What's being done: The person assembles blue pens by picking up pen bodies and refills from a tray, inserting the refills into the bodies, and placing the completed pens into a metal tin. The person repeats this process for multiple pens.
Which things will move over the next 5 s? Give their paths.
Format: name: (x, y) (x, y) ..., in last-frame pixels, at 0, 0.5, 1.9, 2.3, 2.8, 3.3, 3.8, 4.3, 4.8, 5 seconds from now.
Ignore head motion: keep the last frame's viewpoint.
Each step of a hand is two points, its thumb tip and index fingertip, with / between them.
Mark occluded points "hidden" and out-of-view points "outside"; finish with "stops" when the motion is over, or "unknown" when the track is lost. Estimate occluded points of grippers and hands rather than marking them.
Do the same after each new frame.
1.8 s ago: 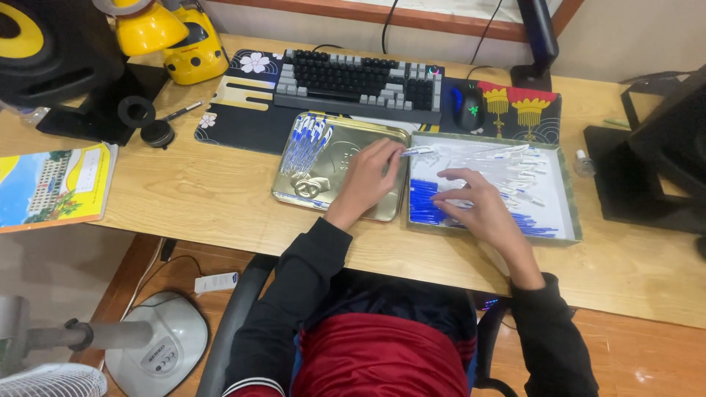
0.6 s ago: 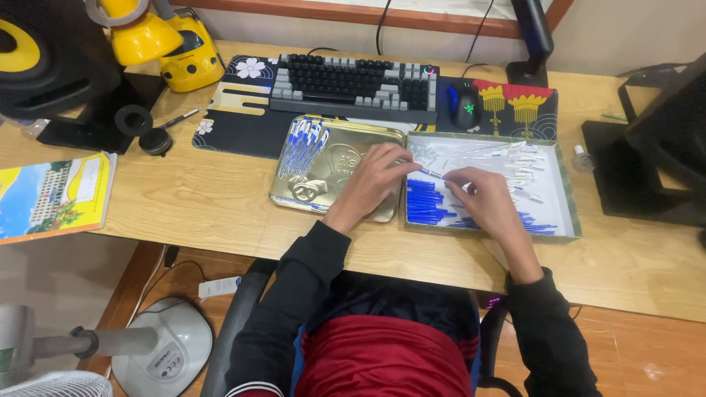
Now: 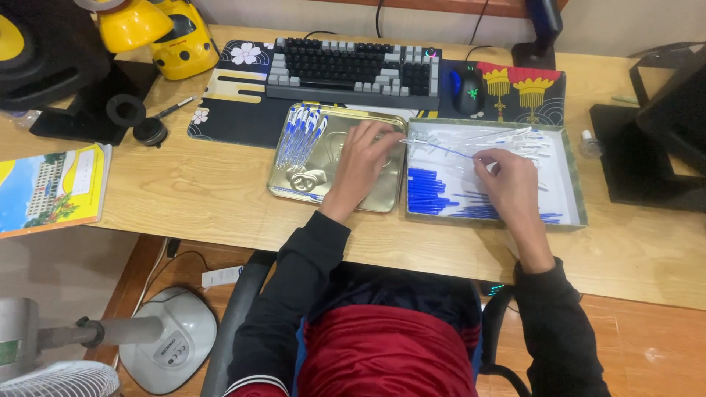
clear pen body with white clip: (399, 140) (391, 133) (447, 158) (519, 142) hidden hidden hidden hidden hidden hidden
blue and white pen: hidden hidden hidden hidden hidden hidden (313, 131) (328, 138) (332, 124) (365, 120)
blue and white pen: hidden hidden hidden hidden hidden hidden hidden (308, 142) (322, 144) (328, 145)
left hand: (389, 147)/(403, 142) (380, 147)/(395, 138) (419, 162)/(426, 158) (367, 140)/(372, 126) (370, 143)/(374, 130) (347, 143)/(342, 134) (331, 139)/(324, 125) (324, 150)/(327, 142) (324, 145)/(328, 128) (367, 129)/(373, 111)
right hand: (478, 162)/(476, 155) (489, 159)/(490, 153) (476, 170)/(470, 162) (538, 149)/(537, 142) (535, 154)/(534, 142) (534, 151)/(530, 146) (530, 150)/(529, 145) (527, 152)/(525, 145) (525, 153)/(522, 146) (520, 152)/(517, 143)

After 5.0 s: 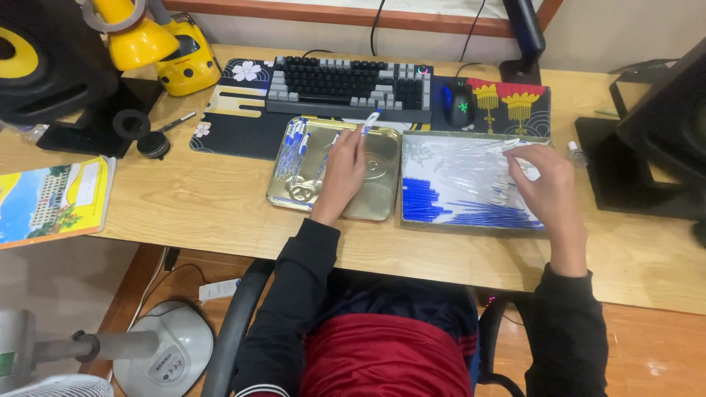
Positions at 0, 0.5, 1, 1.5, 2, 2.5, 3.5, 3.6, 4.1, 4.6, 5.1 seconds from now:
blue and white pen: (362, 132) (408, 155) (420, 169) (399, 153) (400, 153) (391, 147) stops
left hand: (364, 140)/(369, 124) (404, 164)/(413, 151) (415, 177)/(425, 165) (401, 161)/(407, 150) (400, 163)/(406, 151) (393, 154)/(399, 141) stops
right hand: (509, 161)/(506, 153) (418, 194)/(427, 210) (403, 200)/(416, 215) (449, 195)/(445, 187) (411, 177)/(410, 175) (402, 180)/(405, 180) (448, 165)/(450, 159) (447, 172)/(449, 164) (435, 169)/(436, 163) (443, 164)/(442, 159) (435, 168)/(438, 163)

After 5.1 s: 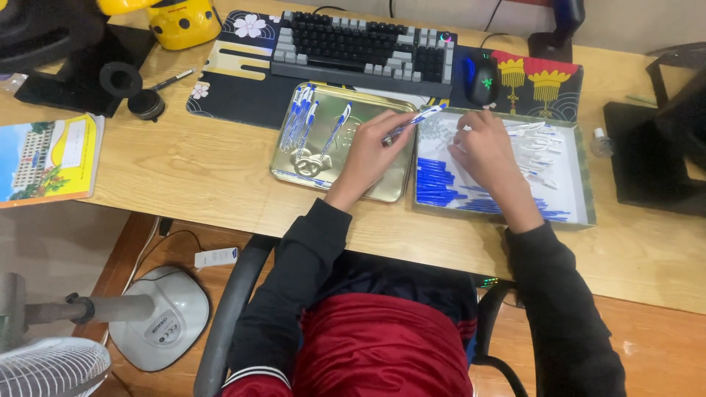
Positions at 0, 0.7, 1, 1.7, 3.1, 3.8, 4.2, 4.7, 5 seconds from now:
blue and white pen: (413, 122) (412, 125) (424, 134) (437, 141) (445, 151) (410, 128) (410, 145) (433, 160) (424, 146)
left hand: (413, 129)/(420, 118) (413, 131)/(421, 119) (422, 141)/(430, 129) (435, 152)/(445, 137) (420, 152)/(426, 155) (408, 131)/(415, 132) (423, 146)/(429, 142) (422, 161)/(440, 160) (415, 151)/(430, 149)
right hand: (453, 148)/(457, 142) (448, 136)/(449, 136) (440, 165)/(444, 184) (427, 171)/(431, 188) (475, 157)/(470, 148) (454, 183)/(450, 176) (451, 175)/(450, 162) (456, 179)/(452, 163) (465, 166)/(455, 158)

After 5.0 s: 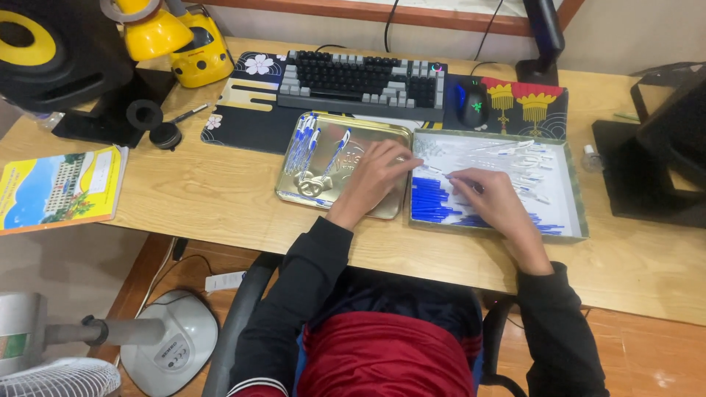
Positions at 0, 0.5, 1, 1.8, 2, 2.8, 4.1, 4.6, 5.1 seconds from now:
blue and white pen: (415, 164) (402, 154) (397, 151) hidden hidden hidden hidden hidden hidden
thin blue pen refill: (447, 175) (454, 169) (461, 171) hidden hidden hidden hidden hidden hidden
left hand: (407, 169)/(420, 167) (398, 161)/(406, 157) (392, 155)/(404, 151) (409, 169)/(417, 154) (421, 181)/(432, 168) (436, 173)/(436, 168) (444, 162)/(441, 168) (428, 148)/(432, 149) (430, 175)/(429, 167)
right hand: (454, 182)/(445, 175) (462, 177)/(457, 169) (464, 177)/(461, 169) (493, 186)/(489, 179) (461, 184)/(458, 163) (526, 151)/(526, 146) (524, 157)/(516, 154) stops

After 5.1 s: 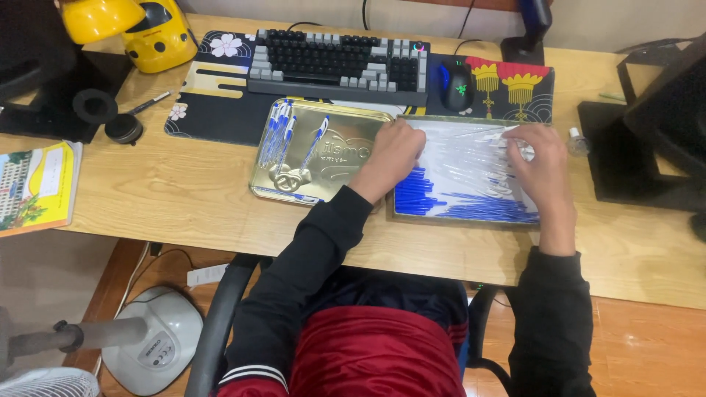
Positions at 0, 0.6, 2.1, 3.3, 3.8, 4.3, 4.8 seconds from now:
pile of clear pen bodies: (481, 158) (481, 158) (481, 158) (509, 156) (514, 155) (502, 160) (517, 162)
left hand: (414, 165)/(412, 157) (412, 144)/(412, 145) (424, 138)/(429, 135) (445, 139)/(437, 135) (420, 135)/(422, 133) (448, 152)/(446, 149) (499, 144)/(473, 120)
right hand: (510, 142)/(503, 139) (507, 142)/(499, 138) (503, 144)/(498, 143) (462, 165)/(454, 146) (467, 161)/(461, 142) (501, 148)/(498, 138) (510, 140)/(510, 130)

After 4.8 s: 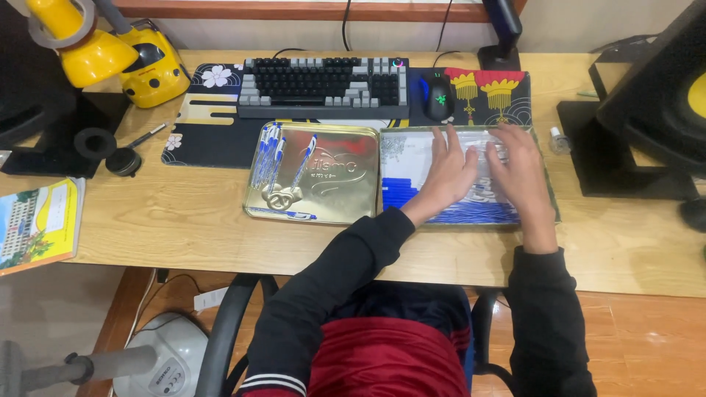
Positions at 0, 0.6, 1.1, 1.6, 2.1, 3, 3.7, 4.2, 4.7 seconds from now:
pile of clear pen bodies: (479, 165) (472, 167) (483, 166) (490, 163) (493, 163) (482, 163) (487, 162) stops
left hand: (474, 149)/(450, 128) (432, 187)/(432, 152) (455, 182)/(450, 161) (466, 173)/(456, 142) (469, 192)/(460, 137) (468, 197)/(449, 136) (477, 197)/(456, 139) (491, 169)/(454, 144) (469, 153)/(438, 148)
right hand: (488, 144)/(487, 134) (458, 191)/(464, 144) (476, 191)/(477, 142) (499, 194)/(495, 140) (500, 196)/(505, 135) (492, 155)/(496, 130) (463, 193)/(472, 141) (480, 196)/(479, 142) (478, 201)/(481, 145)

